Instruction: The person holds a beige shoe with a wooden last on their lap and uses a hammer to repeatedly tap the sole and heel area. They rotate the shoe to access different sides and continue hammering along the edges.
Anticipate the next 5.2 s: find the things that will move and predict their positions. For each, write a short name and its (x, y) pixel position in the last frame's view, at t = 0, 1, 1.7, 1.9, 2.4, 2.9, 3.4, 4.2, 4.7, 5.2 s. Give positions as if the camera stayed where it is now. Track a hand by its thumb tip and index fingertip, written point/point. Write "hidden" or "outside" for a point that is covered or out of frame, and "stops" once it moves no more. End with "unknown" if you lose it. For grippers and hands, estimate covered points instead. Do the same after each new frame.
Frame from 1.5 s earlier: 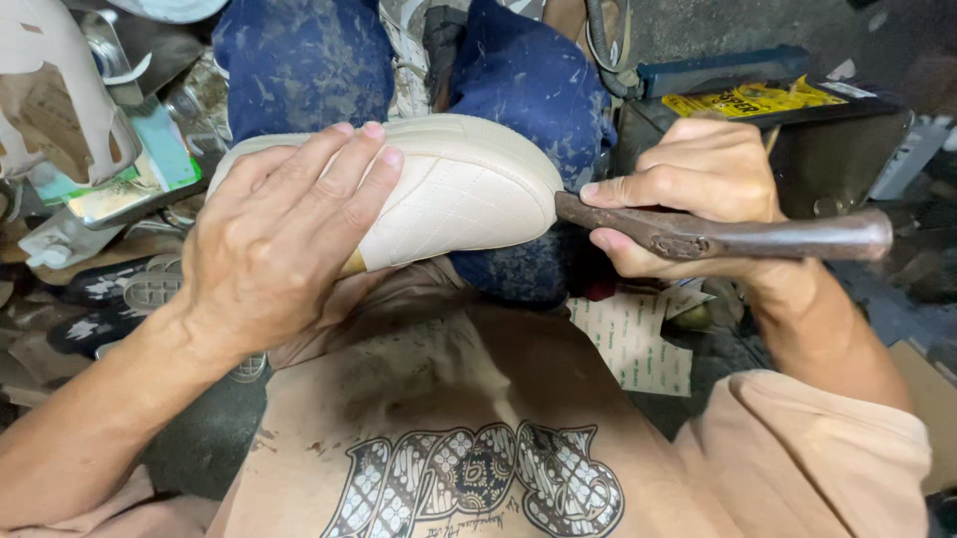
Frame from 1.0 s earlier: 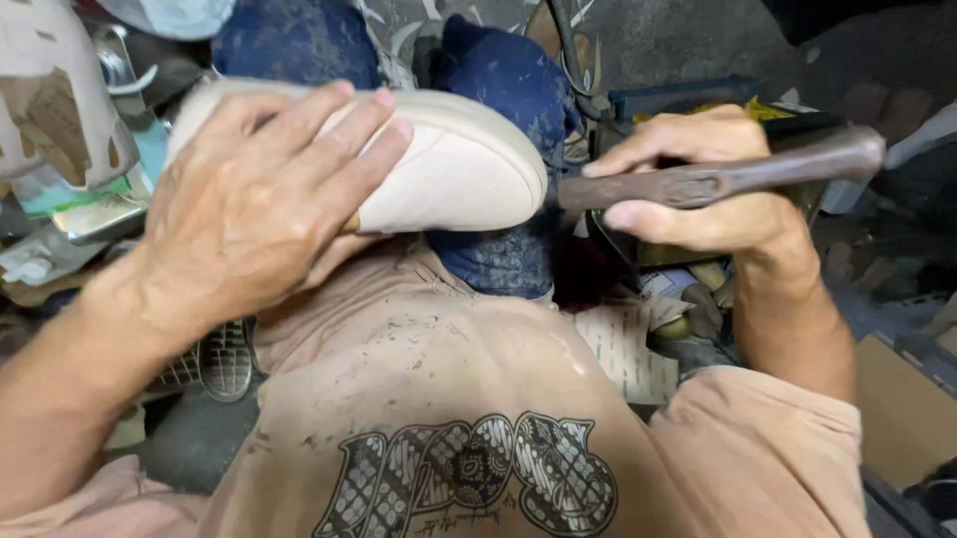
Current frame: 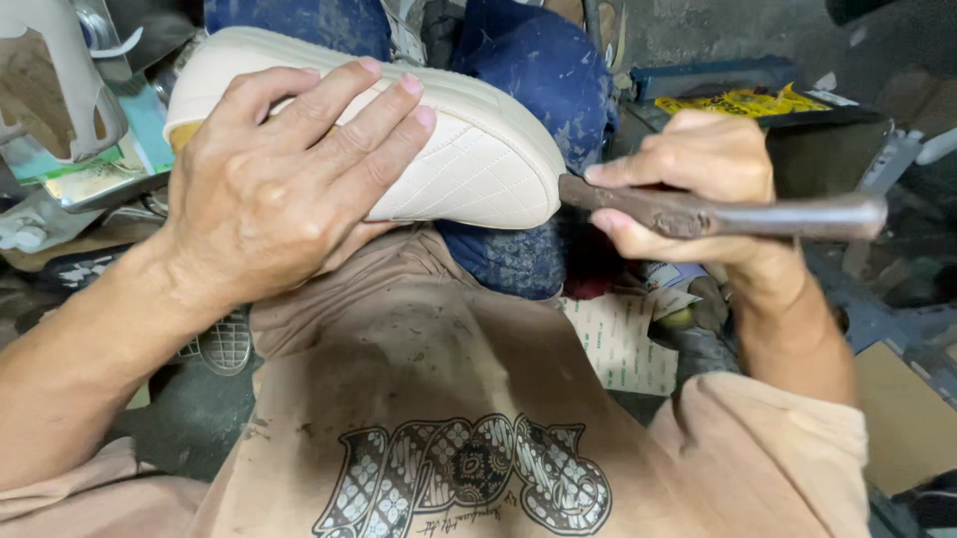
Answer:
beige slip-on shoe on wooden last: (371, 131) (355, 151) (376, 120) (380, 125) (395, 148) (389, 212) (442, 212) (433, 208) (435, 197) (432, 199)
cobbler's hammer: (700, 217) (590, 293) (539, 240) (541, 242) (540, 243) (579, 260) (686, 198) (566, 149) (559, 211) (538, 280)
left hand: (420, 221)/(427, 128) (364, 204)/(353, 131) (293, 88)/(406, 72) (297, 92)/(410, 75) (340, 126)/(430, 93) (229, 182)/(349, 116) (446, 287)/(394, 190) (440, 293)/(390, 199) (442, 284)/(392, 189) (437, 281)/(389, 188)
right hand: (597, 219)/(600, 193) (600, 270)/(576, 283) (527, 236)/(521, 261) (529, 236)/(520, 258) (530, 237)/(518, 258) (571, 284)/(594, 257) (633, 205)/(606, 200) (516, 175)/(522, 181) (665, 216)/(596, 254) (511, 271)/(501, 328)

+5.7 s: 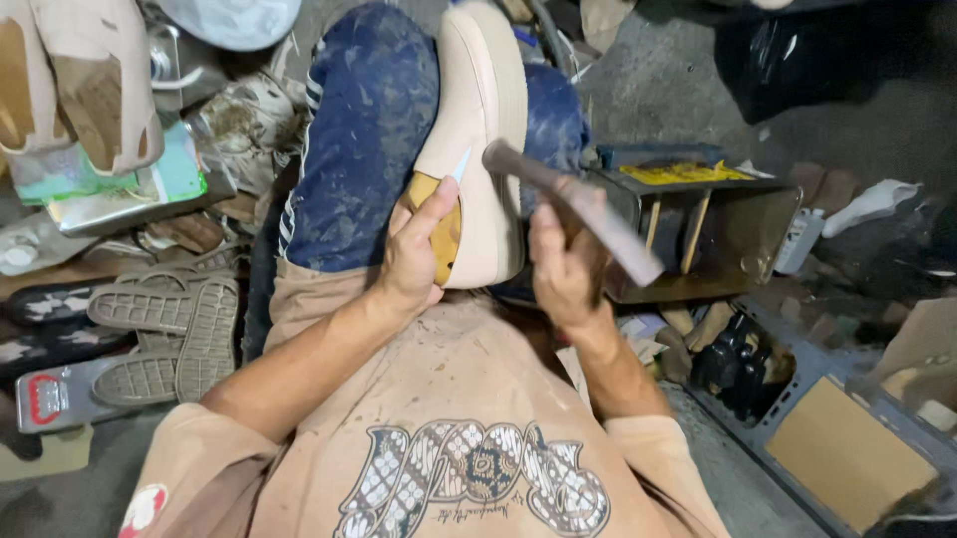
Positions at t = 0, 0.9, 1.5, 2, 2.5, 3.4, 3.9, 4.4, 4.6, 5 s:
beige slip-on shoe on wooden last: (476, 149) (471, 138) (481, 130) (481, 124) (509, 194) (499, 187) (487, 211) (483, 206) (483, 204) (487, 226)
cobbler's hammer: (574, 206) (621, 196) (695, 230) (714, 290) (688, 259) (610, 275) (701, 211) (644, 167) (720, 150) (575, 252)
left hand: (457, 186)/(461, 165) (442, 170)/(447, 147) (455, 156)/(451, 135) (440, 135)/(451, 122) (511, 286)/(489, 225) (509, 244)/(510, 175) (501, 198)/(476, 120) (491, 184)/(459, 113) (490, 179)/(461, 108) (496, 201)/(468, 120)
right hand: (538, 211)/(552, 216) (612, 196)/(602, 191) (646, 248)/(614, 258) (639, 291)/(617, 302) (653, 267)/(620, 296) (587, 272)/(577, 272) (672, 224)/(640, 218) (652, 180)/(607, 214) (683, 158)/(646, 168) (560, 239)/(557, 240)

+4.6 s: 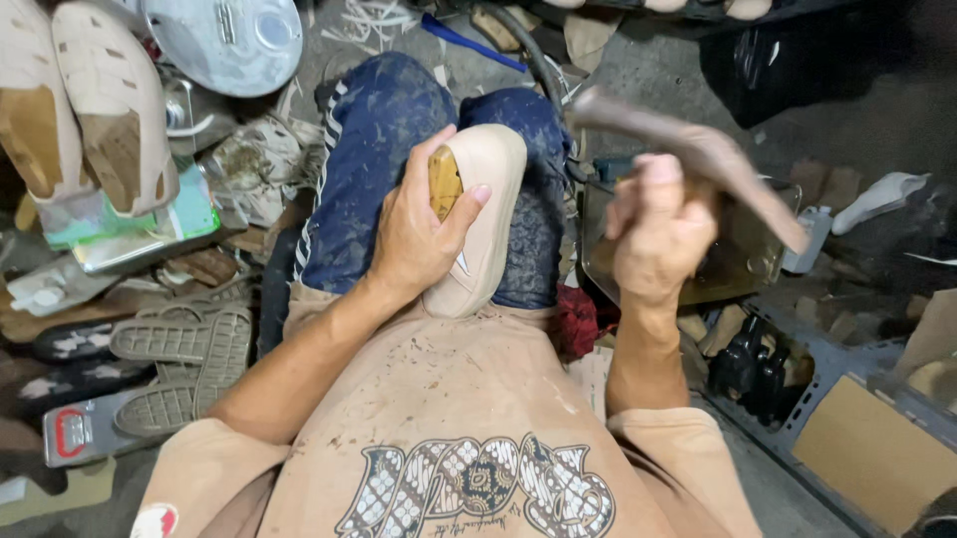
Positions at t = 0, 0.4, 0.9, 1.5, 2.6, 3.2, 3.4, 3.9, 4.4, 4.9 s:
beige slip-on shoe on wooden last: (477, 218) (482, 240) (470, 227) (470, 222) (464, 209) (470, 213) (470, 211) (470, 207) (470, 208) (473, 214)
cobbler's hammer: (700, 155) (569, 261) (718, 176) (638, 225) (567, 264) (575, 244) (583, 228) (599, 213) (594, 210) (613, 192)
left hand: (482, 195)/(452, 130) (489, 215)/(459, 141) (485, 251)/(412, 185) (477, 242)/(420, 173) (476, 195)/(440, 152) (479, 199)/(445, 152) (483, 195)/(447, 149) (482, 200)/(448, 151) (483, 206)/(450, 151) (484, 221)/(452, 157)
right hand: (665, 166)/(631, 177) (553, 249)/(552, 250) (683, 206)/(675, 202) (606, 251)/(596, 254) (517, 255)/(524, 225) (523, 235)/(533, 201) (529, 221)/(533, 194) (545, 206)/(555, 173) (539, 203)/(546, 177) (549, 200)/(552, 166)

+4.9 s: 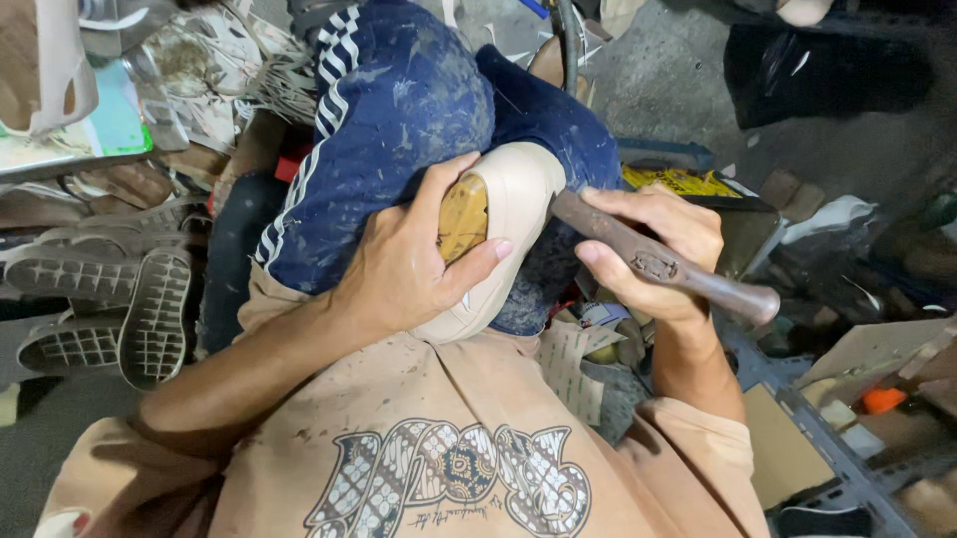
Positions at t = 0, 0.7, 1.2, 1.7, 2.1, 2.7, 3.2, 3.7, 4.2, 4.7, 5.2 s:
beige slip-on shoe on wooden last: (490, 242) (491, 235) (494, 242) (552, 220) (573, 226) (555, 244) (534, 227) (514, 213) (505, 229) (510, 238) (502, 178)
cobbler's hammer: (655, 260) (665, 246) (676, 172) (683, 328) (652, 335) (693, 329) (670, 334) (681, 250) (662, 339) (662, 238) (650, 339)
left hand: (503, 256)/(474, 165) (508, 266)/(478, 171) (509, 269)/(479, 175) (561, 240)/(538, 175) (574, 194)/(549, 198) (553, 230)/(536, 226) (553, 238)/(537, 234) (543, 252)/(533, 247) (530, 280)/(532, 260) (520, 304)/(520, 263) (496, 179)/(491, 167)
right hand: (582, 251)/(591, 206) (582, 236)/(586, 203) (591, 218)/(582, 194) (640, 306)/(650, 261) (604, 301)/(634, 266) (626, 305)/(640, 259) (612, 307)/(628, 268) (600, 272)/(598, 255) (595, 319)/(607, 279) (591, 272)/(577, 252) (604, 325)/(612, 282)

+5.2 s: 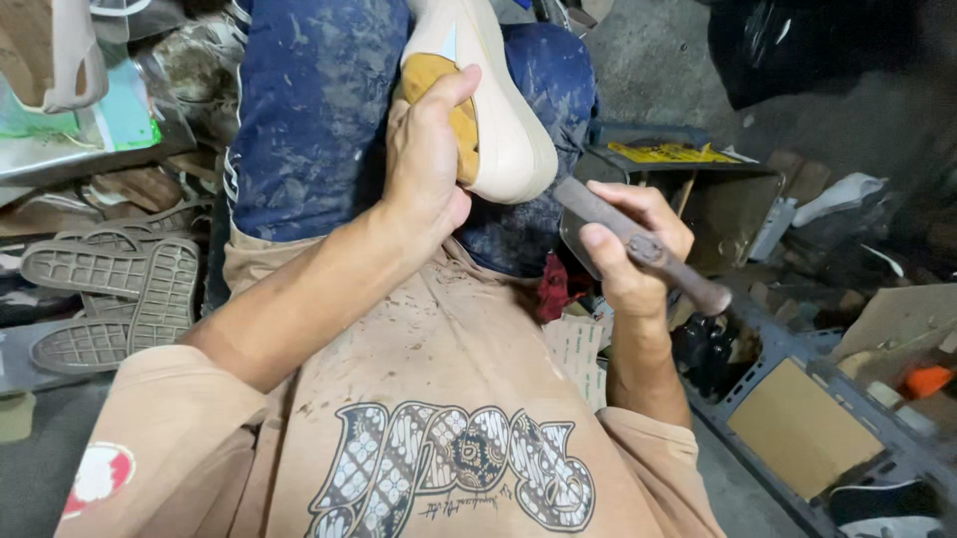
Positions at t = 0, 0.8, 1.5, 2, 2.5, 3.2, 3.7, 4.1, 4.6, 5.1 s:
beige slip-on shoe on wooden last: (478, 93) (470, 96) (474, 100) (485, 106) (491, 96) (477, 168) (480, 156) (474, 163) (473, 155) (475, 152)
cobbler's hammer: (643, 247) (622, 189) (618, 166) (597, 241) (595, 201) (615, 253) (573, 236) (582, 233) (609, 202) (610, 198)
left hand: (471, 87)/(468, 88) (469, 100)/(454, 96) (475, 115)/(471, 103) (484, 153)/(442, 45) (487, 149)/(447, 40) (487, 137)/(446, 66) (484, 134)/(452, 73) (490, 137)/(454, 65) (508, 134)/(466, 46) (509, 138)/(468, 47)
right hand: (594, 234)/(600, 198) (554, 197)/(553, 175) (545, 197)/(541, 183) (540, 236)/(547, 203) (532, 207)/(528, 189) (563, 244)/(562, 215) (513, 231)/(516, 213) (528, 216)/(543, 185) (547, 197)/(550, 168) (546, 181)/(555, 154)

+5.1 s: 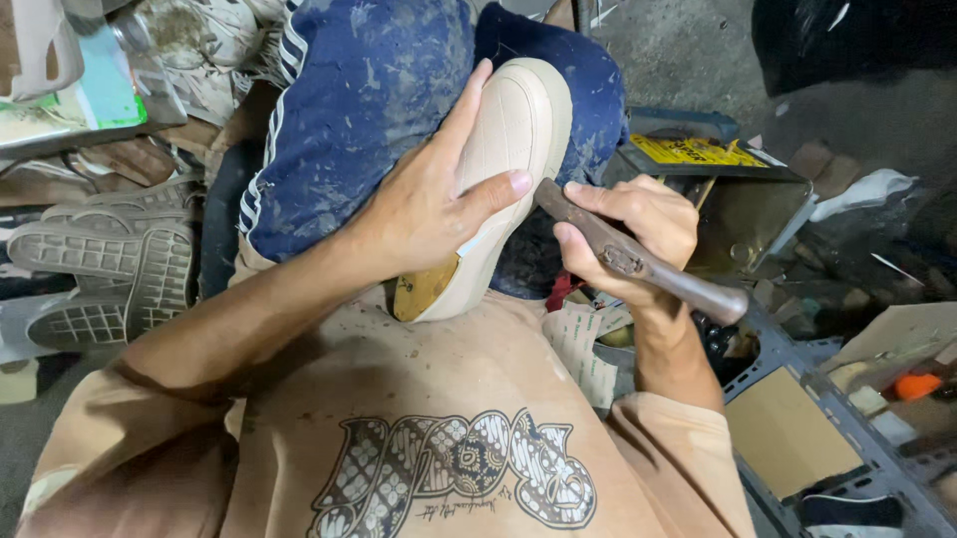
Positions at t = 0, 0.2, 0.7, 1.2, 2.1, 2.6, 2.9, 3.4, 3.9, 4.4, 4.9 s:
beige slip-on shoe on wooden last: (486, 191) (488, 192) (492, 192) (493, 205) (495, 198) (545, 200) (459, 139) (477, 136) (462, 136) (462, 118) (462, 124)
cobbler's hammer: (628, 257) (654, 210) (638, 252) (673, 247) (693, 204) (810, 181) (697, 273) (689, 277) (723, 235) (692, 292) (715, 274)
left hand: (525, 185)/(485, 68) (526, 192)/(490, 72) (529, 185)/(491, 66) (533, 203)/(505, 82) (535, 205)/(510, 83) (545, 281)/(577, 95) (543, 227)/(586, 72) (562, 213)/(602, 75) (547, 221)/(591, 95) (558, 197)/(617, 120) (592, 175)/(617, 135)
right hand: (561, 231)/(574, 200) (575, 214)/(578, 189) (572, 228)/(592, 191) (597, 231)/(612, 186) (605, 194)/(617, 148) (716, 208)/(692, 157) (650, 254)/(655, 212) (640, 244)/(667, 206) (634, 227)/(643, 199) (627, 269)/(645, 230) (632, 245)/(641, 214)

